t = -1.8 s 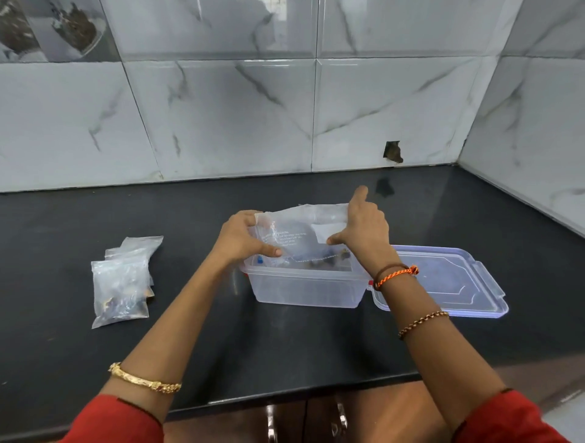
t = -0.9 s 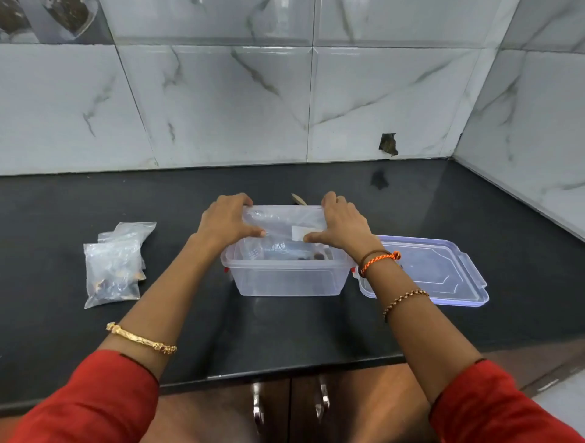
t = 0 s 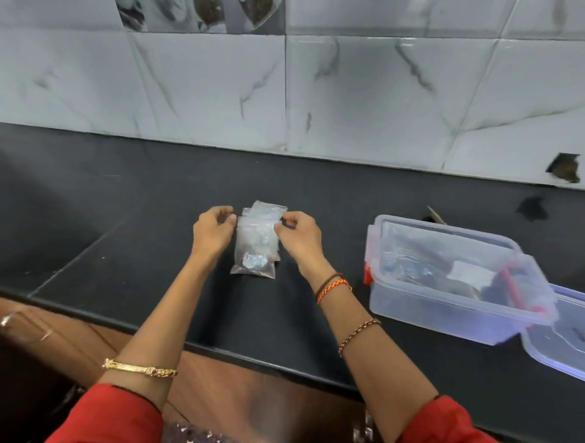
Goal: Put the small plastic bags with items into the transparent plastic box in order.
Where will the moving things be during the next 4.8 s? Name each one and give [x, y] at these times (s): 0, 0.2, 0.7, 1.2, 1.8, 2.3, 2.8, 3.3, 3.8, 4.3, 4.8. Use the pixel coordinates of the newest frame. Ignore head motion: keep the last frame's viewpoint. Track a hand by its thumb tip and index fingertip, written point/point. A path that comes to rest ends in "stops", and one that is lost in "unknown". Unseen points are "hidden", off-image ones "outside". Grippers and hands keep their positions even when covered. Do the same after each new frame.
small zip bag of spices: [256, 248] [256, 250] [268, 253] [276, 258] [356, 184] [489, 250] [477, 280] [466, 289] stops
small zip bag of spices: [260, 215] [260, 215] [251, 235] [253, 240] [306, 154] [429, 242] [411, 271] stops
small zip bag of spices: hidden hidden hidden hidden [262, 234] [262, 234] [262, 234] [262, 234] [262, 234] [263, 235] [311, 183]
small zip bag of spices: [271, 206] [271, 206] [271, 206] [271, 206] [271, 206] [271, 206] [271, 206] [271, 206] [271, 206] [268, 207] [290, 163]
left hand: [231, 215]/[230, 209] [238, 213]/[246, 215] [254, 222]/[251, 215] [256, 227]/[250, 220] [290, 134]/[295, 145] [416, 212]/[413, 224] [398, 244]/[394, 241] [387, 232]/[382, 224] [260, 202]/[258, 191] [269, 197]/[262, 204] [301, 129]/[288, 151]
right hand: [278, 226]/[282, 214] [264, 230]/[275, 219] [294, 231]/[287, 226] [305, 239]/[291, 228] [388, 150]/[375, 148] [517, 214]/[507, 215] [490, 253]/[491, 256] [467, 242]/[472, 225] [287, 210]/[292, 196] [273, 215]/[281, 211] [335, 155]/[327, 157]

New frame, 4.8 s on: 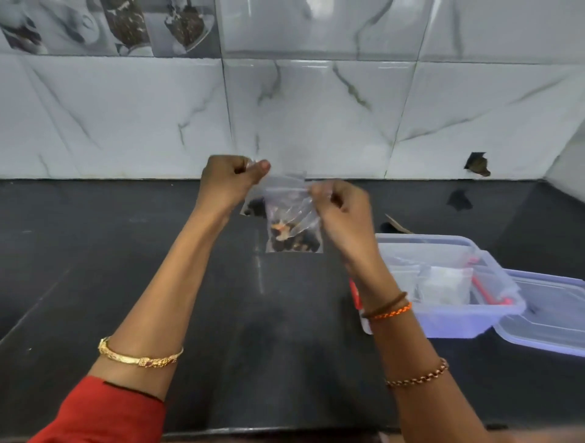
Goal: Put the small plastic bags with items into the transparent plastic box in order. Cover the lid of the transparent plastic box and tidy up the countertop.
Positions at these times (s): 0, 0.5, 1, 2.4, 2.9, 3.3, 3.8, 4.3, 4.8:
small zip bag of spices: [294, 219] [497, 263] [460, 304] [462, 311] [462, 311] [462, 311] hidden hidden hidden
small zip bag of spices: [261, 196] [423, 258] [413, 301] hidden [392, 300] [392, 300] hidden hidden hidden
transparent box lid: [546, 312] [546, 312] [546, 312] [523, 301] [549, 214] [461, 217] [409, 253] [406, 252] [405, 257]
left hand: [267, 160]/[256, 184] [411, 214]/[415, 229] [397, 266]/[396, 277] [472, 281]/[462, 273] [401, 255]/[388, 240] [367, 270]/[353, 261] [371, 268]/[375, 281] [373, 256]/[374, 260] [364, 253]/[350, 236]
right hand: [311, 185]/[303, 188] [510, 219]/[512, 228] [472, 270]/[463, 273] [519, 336]/[520, 328] outside [573, 242]/[580, 251] [511, 281]/[519, 272] [503, 256]/[498, 252] [492, 254]/[487, 257]

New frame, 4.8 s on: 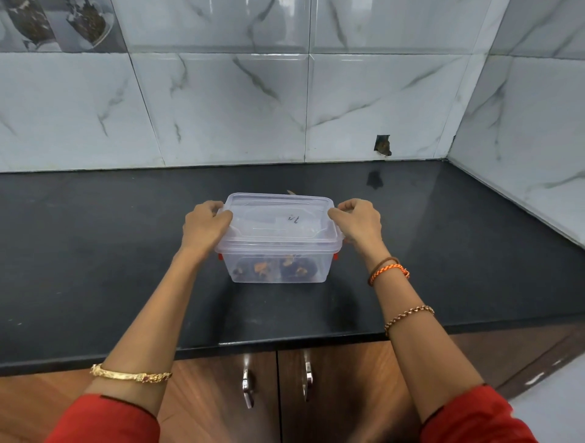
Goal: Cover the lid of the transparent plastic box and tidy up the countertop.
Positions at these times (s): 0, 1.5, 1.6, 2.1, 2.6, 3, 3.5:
transparent box lid: [279, 220] [279, 222] [278, 209] [287, 128] [289, 146] stops
transparent plastic box with red latches: [279, 249] [279, 251] [278, 239] [288, 151] [289, 165] stops
wooden spoon: [292, 192] [292, 192] [292, 192] [292, 192] [292, 192] [304, 192] [334, 171]
left hand: [224, 213]/[222, 202] [222, 205]/[215, 210] [219, 196]/[214, 203] [255, 124]/[251, 128] [257, 153]/[260, 147] [266, 160]/[254, 153] [271, 173]/[257, 166]
right hand: [331, 210]/[332, 214] [331, 206]/[340, 213] [329, 196]/[339, 202] [330, 105]/[328, 121] [320, 143]/[324, 144] [293, 201]/[305, 201] [330, 174]/[334, 184]

